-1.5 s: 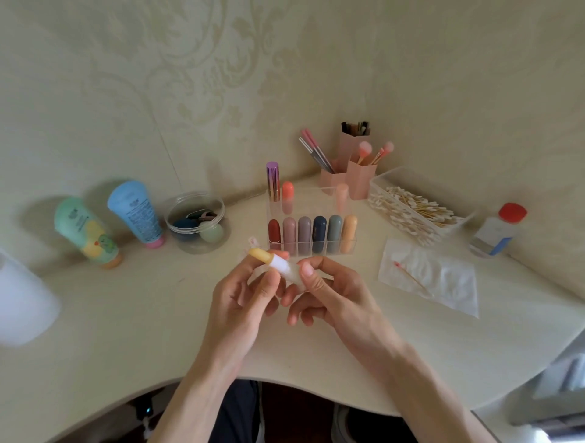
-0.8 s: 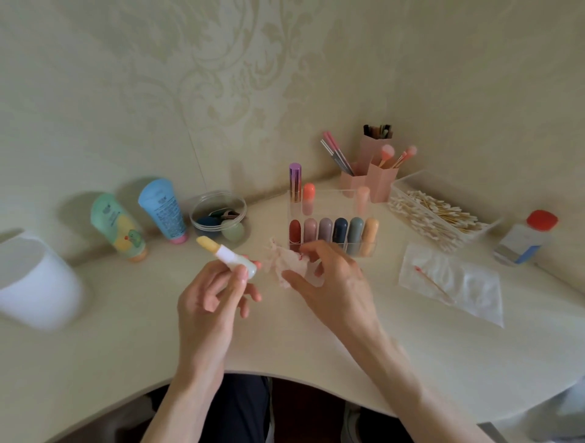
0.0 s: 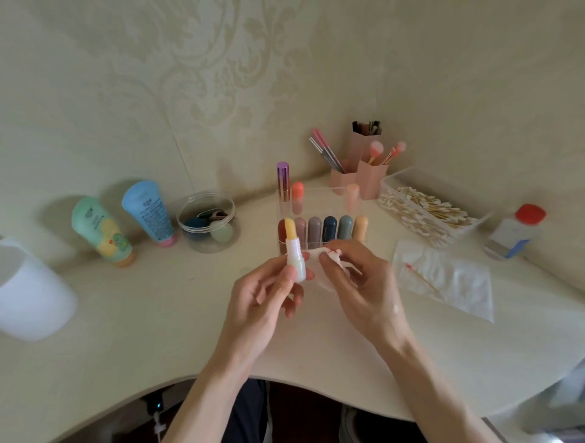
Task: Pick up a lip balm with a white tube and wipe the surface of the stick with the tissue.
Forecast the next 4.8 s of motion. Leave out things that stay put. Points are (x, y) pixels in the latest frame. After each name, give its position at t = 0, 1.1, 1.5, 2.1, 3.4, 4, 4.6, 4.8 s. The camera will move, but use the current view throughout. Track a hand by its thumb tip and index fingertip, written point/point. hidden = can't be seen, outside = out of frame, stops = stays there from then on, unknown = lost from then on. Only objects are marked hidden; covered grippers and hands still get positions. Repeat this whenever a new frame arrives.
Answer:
yellow lip balm in white tube: (294, 251) (296, 254) (298, 253) (290, 252) (317, 255) (321, 253) (326, 252) (327, 253)
crumpled pink-stained tissue: (327, 266) (334, 260) (334, 255) (312, 266) (314, 279) (320, 277) (324, 277) (323, 283)
left hand: (291, 268)/(307, 263) (292, 267)/(301, 270) (292, 269)/(299, 271) (291, 265)/(300, 255) (302, 280)/(303, 288) (328, 288)/(298, 279) (328, 295)/(313, 286) (317, 291)/(309, 286)
right hand: (327, 257)/(318, 258) (327, 262)/(331, 256) (331, 257)/(346, 265) (314, 272)/(313, 270) (312, 271)/(300, 271) (315, 270)/(304, 273) (318, 265)/(309, 279) (320, 266)/(307, 282)

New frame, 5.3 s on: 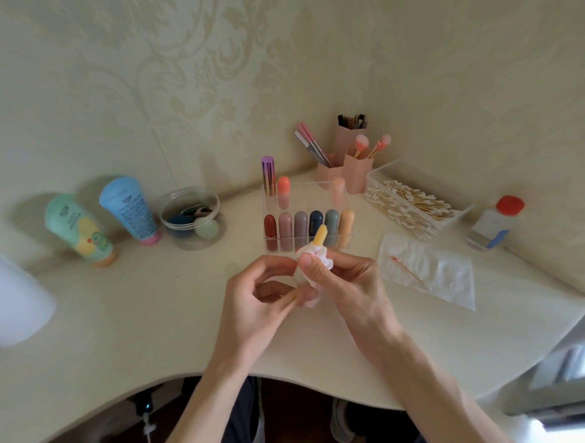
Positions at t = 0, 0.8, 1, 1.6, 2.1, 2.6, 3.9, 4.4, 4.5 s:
yellow lip balm in white tube: (316, 245) (313, 248) (314, 249) (305, 254) (300, 264) (297, 257) (302, 246) stops
crumpled pink-stained tissue: (312, 270) (309, 275) (310, 280) (315, 276) (322, 271) (337, 265) stops
left hand: (313, 285)/(297, 268) (309, 288)/(295, 275) (301, 277)/(304, 285) (297, 282)/(300, 281) (299, 283)/(307, 272) (303, 271)/(296, 265) (311, 260)/(301, 255) stops
right hand: (305, 257)/(297, 271) (304, 258)/(298, 281) (304, 260)/(299, 284) (311, 260)/(302, 278) (309, 259)/(308, 266) (337, 247)/(332, 261) (340, 242)/(339, 265) stops

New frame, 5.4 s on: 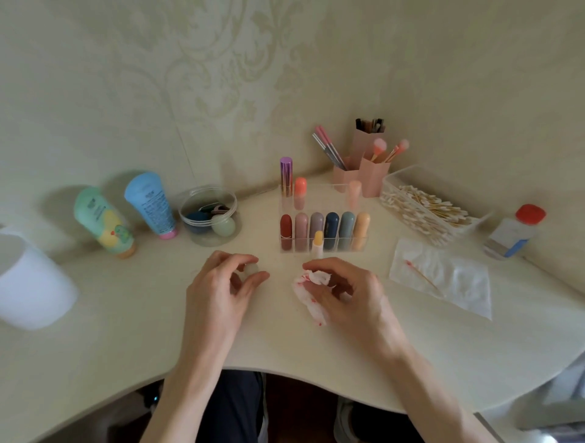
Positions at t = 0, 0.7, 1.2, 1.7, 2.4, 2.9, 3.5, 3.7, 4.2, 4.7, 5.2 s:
crumpled pink-stained tissue: (312, 293) (302, 302) (304, 308) (310, 296) (315, 293) (317, 293) (312, 297) (313, 297) (322, 298) (298, 302) (273, 283)
translucent lip balm cap: (250, 270) (281, 278) (284, 281) (292, 278) (293, 274) (295, 274) (294, 278) (291, 280) (293, 283) (263, 260) (350, 288)
left hand: (266, 275)/(256, 263) (289, 293)/(283, 270) (290, 296)/(284, 273) (281, 269)/(296, 275) (286, 272)/(296, 269) (289, 279)/(295, 262) (289, 272)/(300, 284) (294, 290)/(295, 269) (297, 296)/(291, 276) (265, 272)/(261, 256) (354, 300)/(353, 283)
right hand: (309, 280)/(307, 275) (300, 289)/(300, 279) (300, 290)/(293, 286) (304, 282)/(298, 284) (307, 276)/(301, 284) (308, 277)/(302, 284) (304, 280)/(299, 285) (305, 280)/(297, 286) (309, 279)/(303, 297) (309, 288)/(308, 263) (353, 285)/(347, 273)

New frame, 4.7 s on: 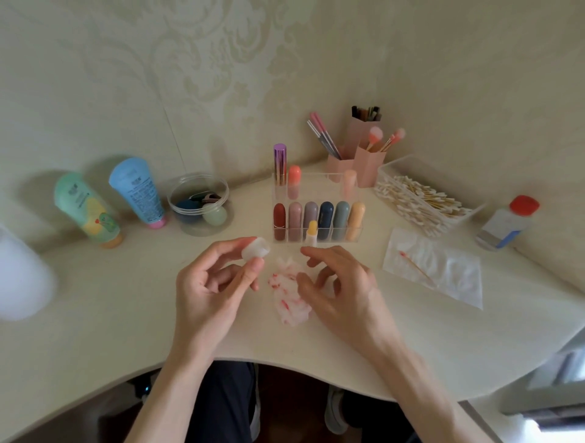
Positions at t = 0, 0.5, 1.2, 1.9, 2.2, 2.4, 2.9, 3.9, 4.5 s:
crumpled pink-stained tissue: (292, 292) (261, 278) (218, 257) stops
translucent lip balm cap: (256, 249) (344, 279) (300, 269) (269, 268) (269, 269) (272, 271) (267, 266) (280, 259) hidden
pink-tipped cotton swab: (417, 268) (417, 268) (365, 266) (293, 267) (286, 272) (291, 265) (293, 266) (340, 260) (349, 258)
left hand: (258, 262)/(253, 245) (348, 291)/(348, 274) (306, 284)/(307, 266) (270, 275)/(274, 263) (272, 278)/(275, 260) (275, 282)/(280, 263) (269, 277)/(274, 259) (299, 263)/(283, 238) (326, 245)/(311, 240)
right hand: (303, 278)/(301, 253) (347, 275)/(341, 264) (370, 265)/(368, 265) (299, 263)/(296, 264) (296, 267)/(293, 269) (305, 256)/(301, 262) (300, 265)/(298, 267) (347, 263)/(344, 266) (355, 260)/(353, 263)

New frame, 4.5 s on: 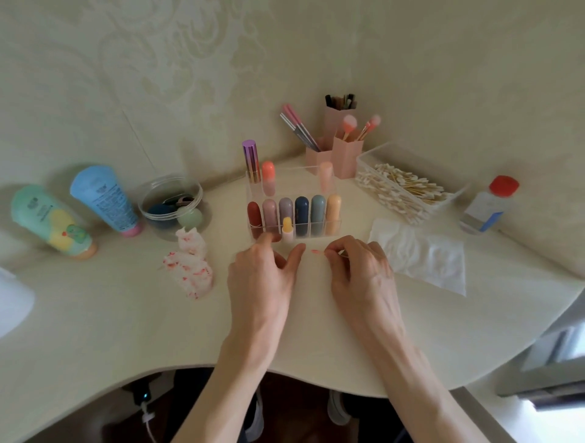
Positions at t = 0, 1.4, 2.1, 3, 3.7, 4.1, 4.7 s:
yellow lip balm in white tube: (288, 234) (286, 245) (290, 244) (289, 242) (283, 243) (283, 248) (285, 247)
pink-tipped cotton swab: (329, 252) (298, 258) stops
left hand: (303, 241)/(288, 237) (291, 263)/(296, 249) (289, 265)/(288, 249) (290, 264)/(288, 248) (291, 271)/(283, 253) (291, 270)/(291, 252) (294, 276)/(284, 251)
right hand: (335, 254)/(334, 258) (306, 257)/(297, 251) (307, 258)/(297, 255) stops

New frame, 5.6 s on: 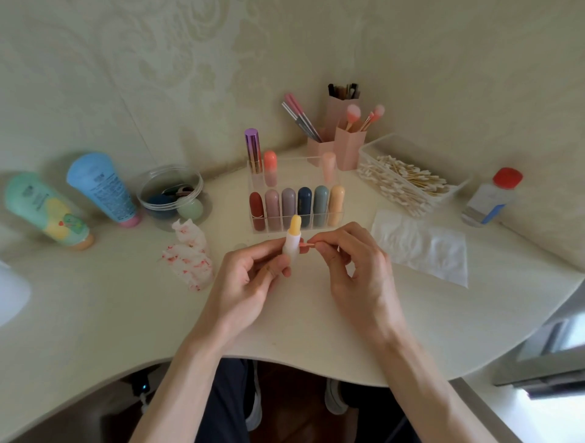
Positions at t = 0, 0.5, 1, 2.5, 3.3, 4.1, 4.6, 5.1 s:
yellow lip balm in white tube: (292, 240) (289, 235) (328, 233) (293, 246) (298, 249) (313, 237) (298, 250) (297, 249)
translucent lip balm cap: hidden hidden (246, 254) hidden hidden hidden (269, 246) (278, 243)
pink-tipped cotton swab: (315, 245) (328, 238) (405, 239) (408, 249) stops
left hand: (289, 252)/(304, 239) (288, 251)/(297, 238) (333, 254)/(332, 239) (297, 245)/(293, 238) (314, 247)/(294, 253) (252, 261)/(239, 238) (274, 251)/(266, 237) (286, 249)/(278, 230)
right hand: (321, 244)/(311, 244) (336, 239)/(324, 238) (404, 241)/(402, 234) (310, 260)/(300, 238) (306, 269)/(310, 248) (309, 252)/(316, 237) (307, 261)/(304, 239) (300, 259)/(303, 238)

